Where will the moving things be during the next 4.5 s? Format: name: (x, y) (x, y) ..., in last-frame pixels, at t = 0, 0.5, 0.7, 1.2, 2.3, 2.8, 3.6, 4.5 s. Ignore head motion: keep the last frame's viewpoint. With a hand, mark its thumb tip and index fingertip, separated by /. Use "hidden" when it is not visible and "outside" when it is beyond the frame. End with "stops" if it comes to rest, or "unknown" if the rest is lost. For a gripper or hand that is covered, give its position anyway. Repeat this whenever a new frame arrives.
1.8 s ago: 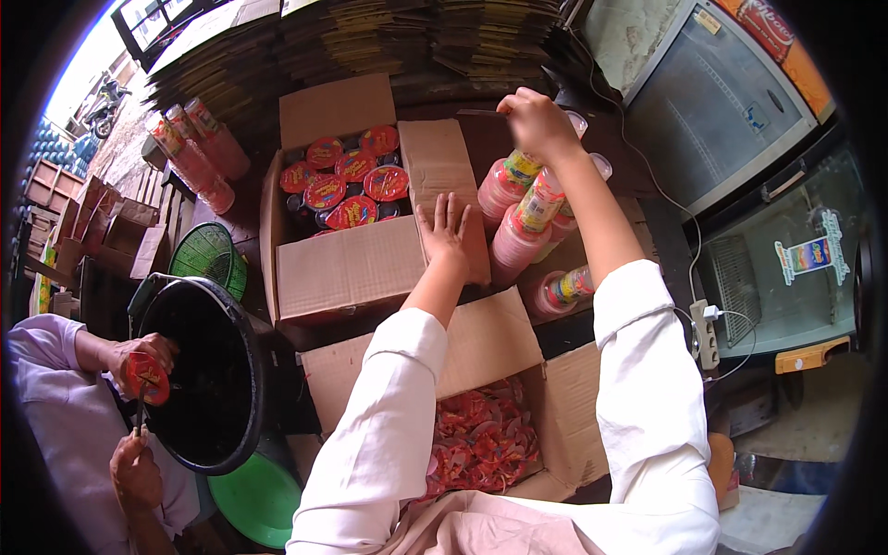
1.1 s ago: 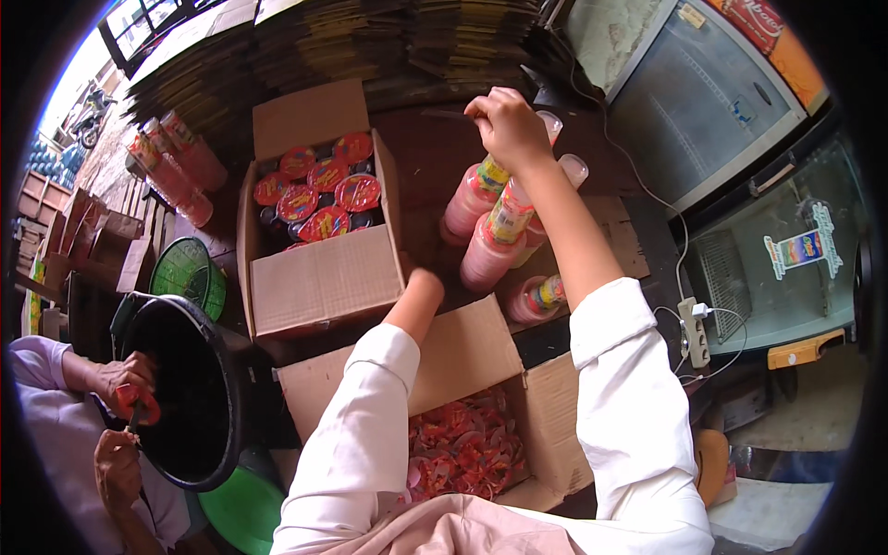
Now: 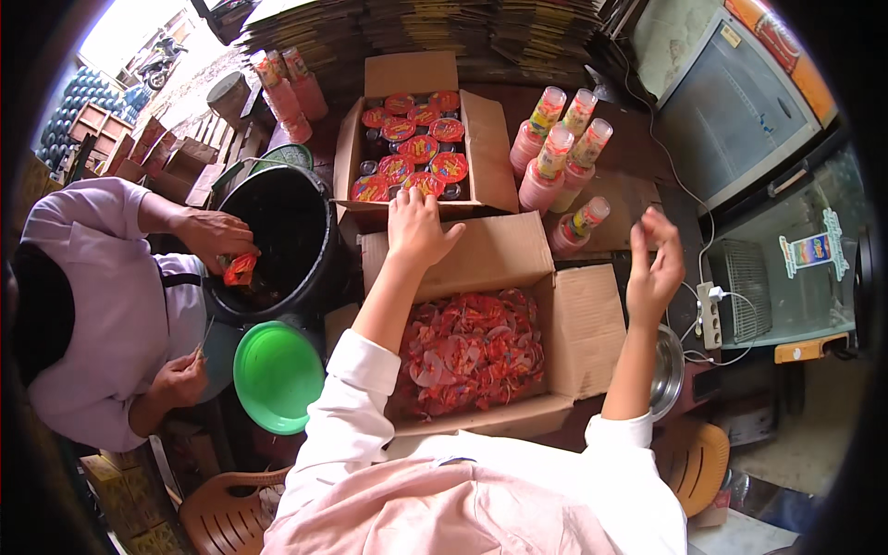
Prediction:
plastic drink cup with red film lid: (448, 168) (448, 168) (448, 168) (448, 168) (448, 168) (450, 167) (445, 143) (459, 448)
small knife: (647, 233) (600, 306) (602, 303) (603, 295) (587, 293) (593, 300) (596, 326) (534, 414)
cardboard box of sealed drink cups: (412, 153) (414, 164) (413, 158) (414, 151) (413, 152) (406, 187) stops
left hand: (455, 228)/(430, 201) (465, 243)/(430, 238) (470, 221)/(431, 201) (405, 179)/(409, 190) (449, 210)/(416, 191) (450, 186)/(449, 148) (444, 162)/(422, 78) (489, 430)/(399, 360)
right hand: (637, 229)/(641, 222) (604, 325)/(604, 320) (606, 324)/(608, 319) (607, 314)/(610, 307) (592, 311)/(595, 305) (598, 317)/(600, 311) (601, 345)/(606, 340) (534, 434)/(534, 416)

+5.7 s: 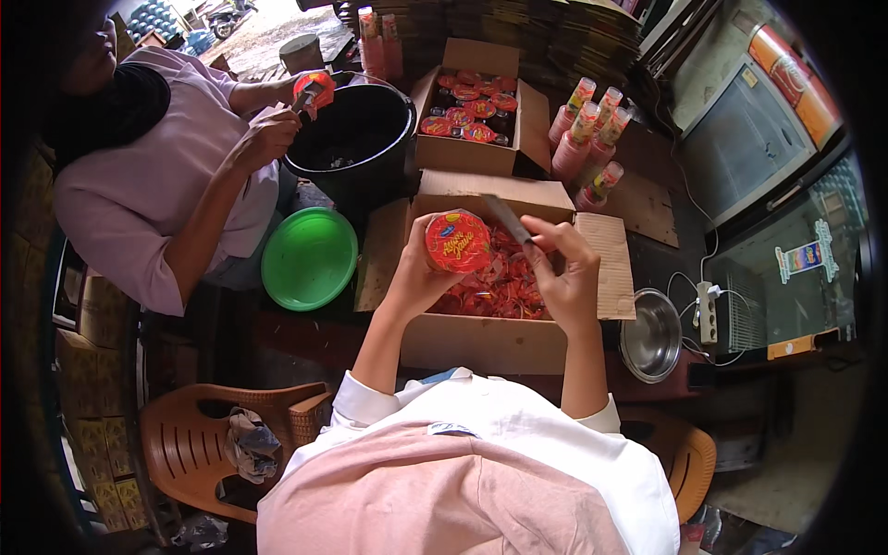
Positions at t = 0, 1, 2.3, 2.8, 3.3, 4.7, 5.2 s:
plastic drink cup with red film lid: (457, 243) (457, 237) (442, 227) (445, 230) (453, 239) (455, 251) (455, 252)
small knife: (512, 223) (464, 232) (471, 233) (492, 241) (491, 233) (460, 236) (456, 243)
left hand: (472, 265)/(446, 216) (483, 270)/(449, 209) (467, 257)/(434, 204) (469, 258)/(436, 205) (473, 270)/(452, 217) (476, 286)/(465, 225) (477, 285)/(466, 227)
right hand: (530, 249)/(527, 220) (493, 263)/(475, 238) (515, 258)/(491, 241) (538, 263)/(512, 248) (539, 259)/(511, 235) (501, 253)/(474, 239) (502, 261)/(474, 244)

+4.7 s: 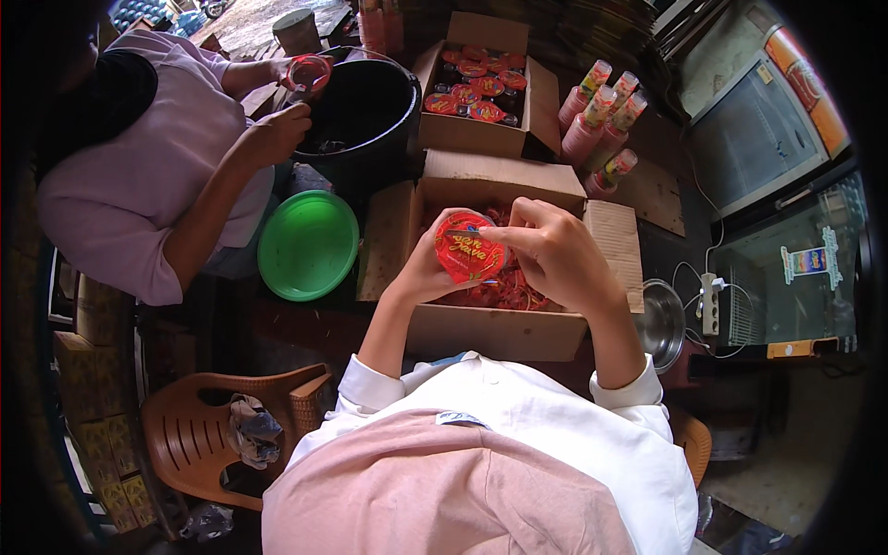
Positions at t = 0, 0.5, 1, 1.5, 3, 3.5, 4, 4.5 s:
plastic drink cup with red film lid: (469, 247) (469, 247) (472, 248) (467, 249) (448, 236) (402, 197) (349, 130) (363, 128)
small knife: (476, 232) (471, 239) (473, 242) (468, 241) (489, 234) (544, 245) (560, 256) (566, 264)
left hand: (489, 282)/(478, 216) (490, 281)/(480, 220) (492, 282)/(482, 219) (490, 280)/(478, 220) (476, 262)/(456, 211) (434, 207)/(398, 174) (374, 124)/(332, 121) (375, 130)/(337, 119)
right hand: (519, 252)/(491, 236) (520, 259)/(491, 242) (524, 267)/(492, 245) (518, 259)/(482, 241) (546, 248)/(517, 235) (570, 263)/(558, 241) (578, 272)/(571, 253) (585, 281)/(580, 262)

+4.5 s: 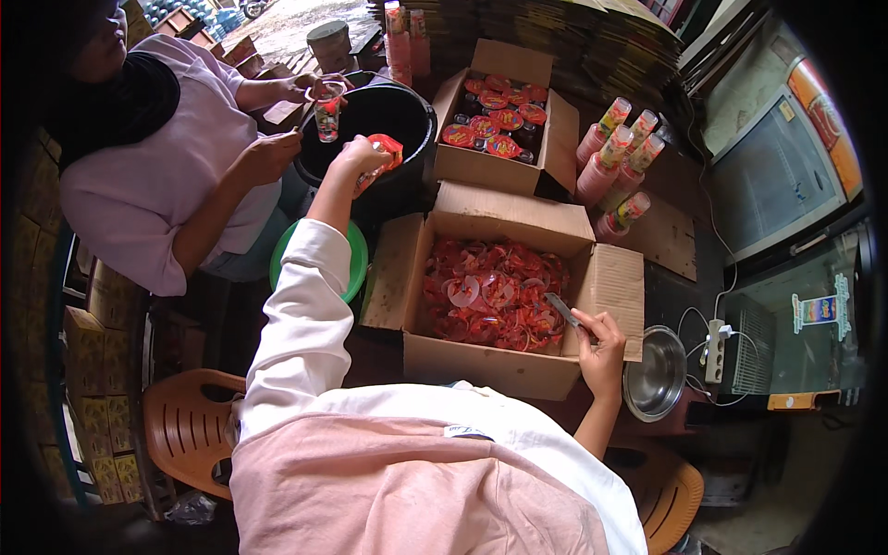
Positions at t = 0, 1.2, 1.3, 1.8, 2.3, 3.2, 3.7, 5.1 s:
plastic drink cup with red film lid: (379, 157) (372, 153) (368, 155) (360, 142) (357, 154) (402, 173) (535, 264) (551, 291)
small knife: (563, 311) (570, 342) (569, 347) (582, 351) (583, 352) (596, 354) (619, 310) (599, 286)
left hand: (390, 160)/(355, 145) (370, 173)/(352, 165) (365, 171)/(351, 166) (367, 158)/(346, 152) (364, 173)/(344, 142) (407, 183)/(385, 149) (548, 305)/(535, 259) (569, 313)/(569, 296)
right hand: (581, 329)/(576, 310) (586, 360)/(583, 343) (585, 364)/(582, 348) (597, 370)/(595, 355) (596, 370)/(597, 352) (601, 375)/(615, 354) (609, 333)/(620, 319) (596, 306)/(609, 301)

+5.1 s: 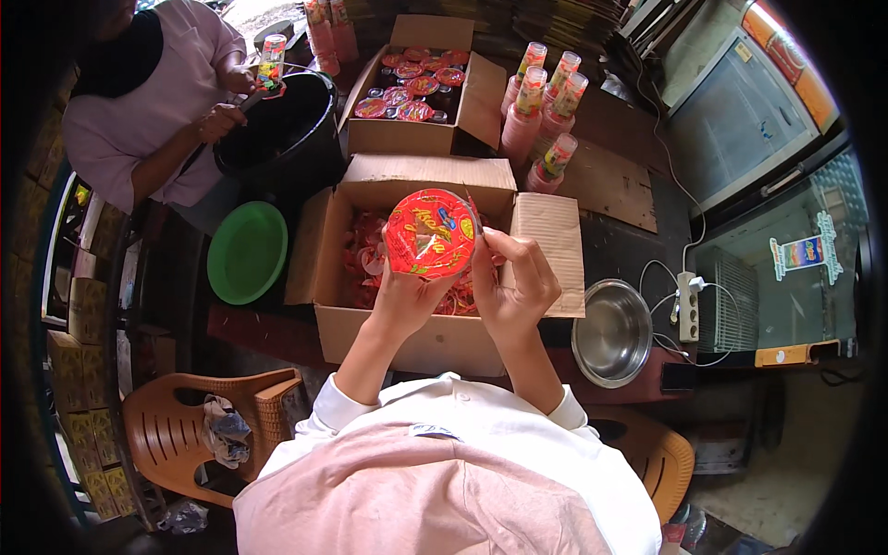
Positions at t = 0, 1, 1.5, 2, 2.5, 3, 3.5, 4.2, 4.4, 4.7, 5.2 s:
plastic drink cup with red film lid: (431, 236) (377, 257) (347, 244) (351, 255) (381, 267) (390, 270) (380, 242) (385, 241) (394, 248) (379, 238) (389, 243)
small knife: (476, 219) (404, 216) (371, 234) (375, 260) (409, 256) (417, 247) (419, 226) (412, 217) (420, 214) (415, 219) (429, 207)
left hand: (458, 259)/(456, 240) (393, 308)/(399, 272) (358, 281)/(360, 239) (372, 290)/(378, 269) (402, 303)/(402, 273) (406, 306)/(409, 275) (403, 276)/(408, 251) (403, 274)/(405, 246) (405, 281)/(408, 250) (398, 271)/(400, 256) (398, 273)/(398, 231)
right hand: (481, 244)/(489, 235) (403, 252)/(410, 231) (370, 269)/(372, 256) (380, 290)/(374, 279) (408, 291)/(408, 282) (421, 278)/(424, 266) (420, 256)/(425, 244) (413, 247)/(416, 232) (422, 245)/(426, 231) (418, 253)/(420, 236) (427, 240)/(433, 228)

